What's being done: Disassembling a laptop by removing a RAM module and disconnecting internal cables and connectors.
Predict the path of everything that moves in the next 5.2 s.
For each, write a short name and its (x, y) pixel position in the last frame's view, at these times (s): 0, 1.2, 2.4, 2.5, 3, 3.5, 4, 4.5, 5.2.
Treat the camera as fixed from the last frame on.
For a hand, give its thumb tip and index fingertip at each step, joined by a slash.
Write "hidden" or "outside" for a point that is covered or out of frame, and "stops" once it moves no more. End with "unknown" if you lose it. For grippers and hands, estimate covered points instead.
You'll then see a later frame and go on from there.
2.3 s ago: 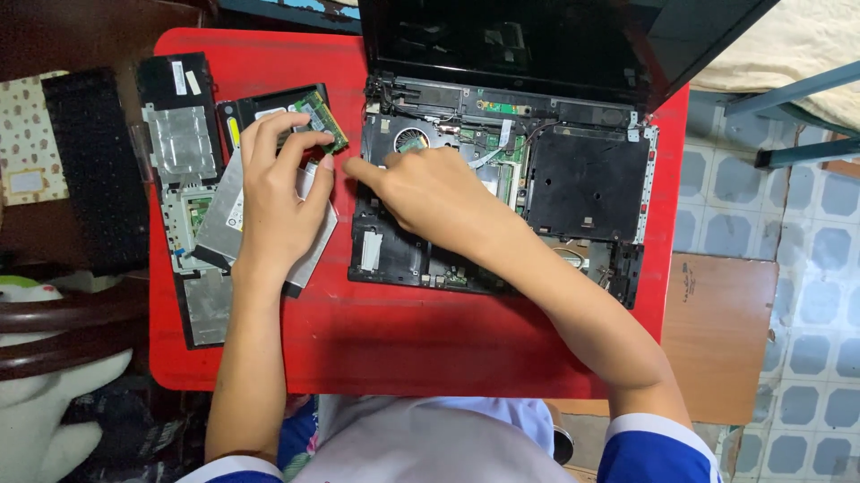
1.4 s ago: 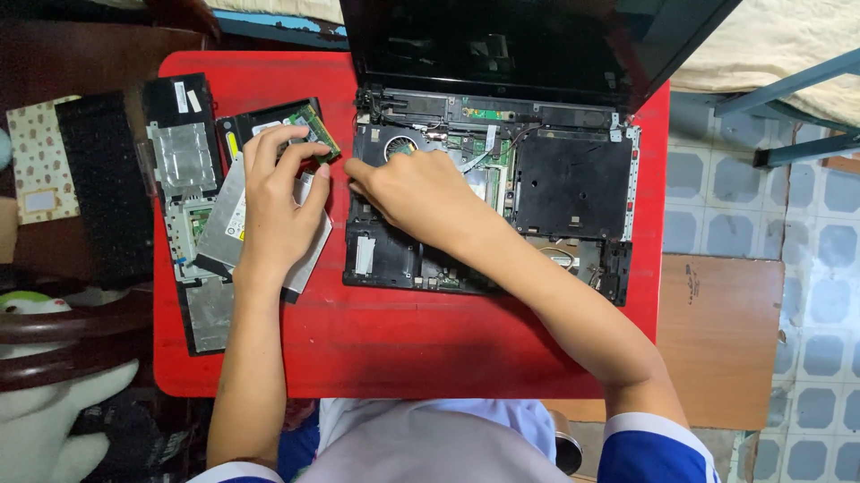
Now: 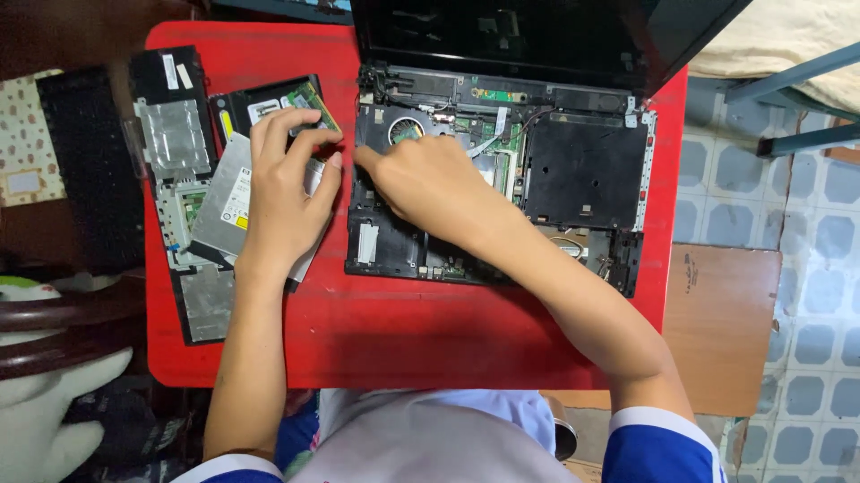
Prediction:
left hand: (334, 153)/(339, 141) (335, 153)/(340, 138) (335, 154)/(338, 138) (336, 154)/(338, 138) (340, 158)/(346, 141) (321, 160)/(335, 140) (317, 164)/(337, 138) (337, 167)/(349, 146) (374, 188)/(370, 164)
right hand: (390, 175)/(372, 161) (382, 176)/(356, 149) (384, 173)/(364, 155) (388, 174)/(363, 154) (392, 176)/(363, 150) (383, 174)/(368, 160) (374, 177)/(356, 158) (356, 175)/(358, 157) (389, 184)/(363, 184)

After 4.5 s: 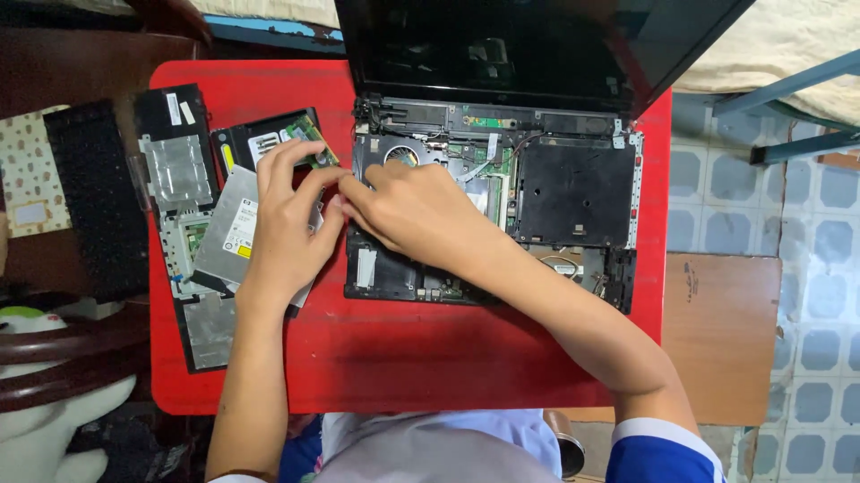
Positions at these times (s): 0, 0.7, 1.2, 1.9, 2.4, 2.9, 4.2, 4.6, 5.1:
small white screwdriver: hidden hidden hidden hidden (357, 176) (365, 183) (362, 184) (354, 192) (316, 193)
left hand: (334, 195)/(345, 175) (371, 214)/(366, 192) (380, 215)/(379, 198) (378, 196)/(369, 173) (376, 187)/(369, 169) (376, 184)/(370, 170) (378, 192)/(371, 185) (373, 192)/(368, 183) (339, 187)/(330, 183)
right hand: (353, 203)/(354, 186) (385, 211)/(359, 213) (381, 213)/(382, 230) (588, 140)/(353, 82) (632, 151)/(366, 117) (634, 179)/(340, 159) (368, 377)/(322, 383) outside unknown

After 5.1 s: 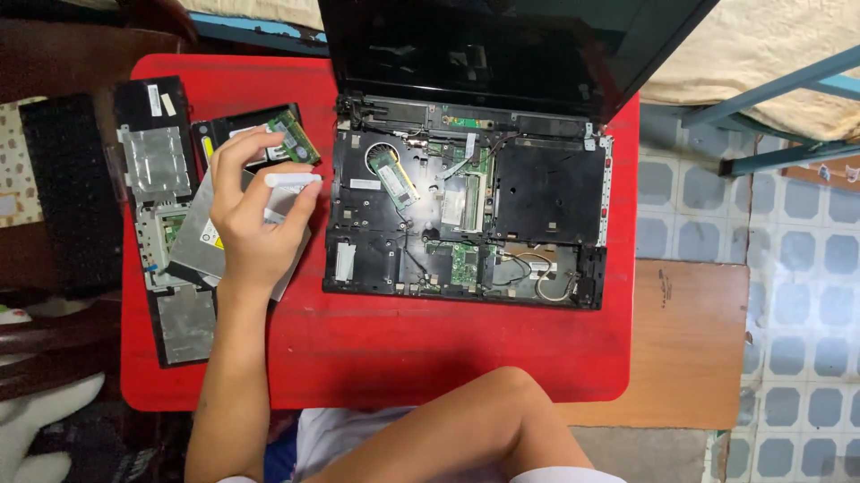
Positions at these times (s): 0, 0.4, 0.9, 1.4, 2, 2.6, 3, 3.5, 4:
small white screwdriver: (293, 180) (297, 181) (323, 181) hidden hidden hidden hidden hidden hidden
left hand: (316, 174)/(308, 170) (324, 179)/(315, 171) (344, 184)/(322, 193) (358, 188)/(348, 163) (309, 166)/(301, 143) (358, 410)/(364, 400) (398, 424)/(373, 396) (412, 428)/(389, 417) (399, 408)/(404, 382)

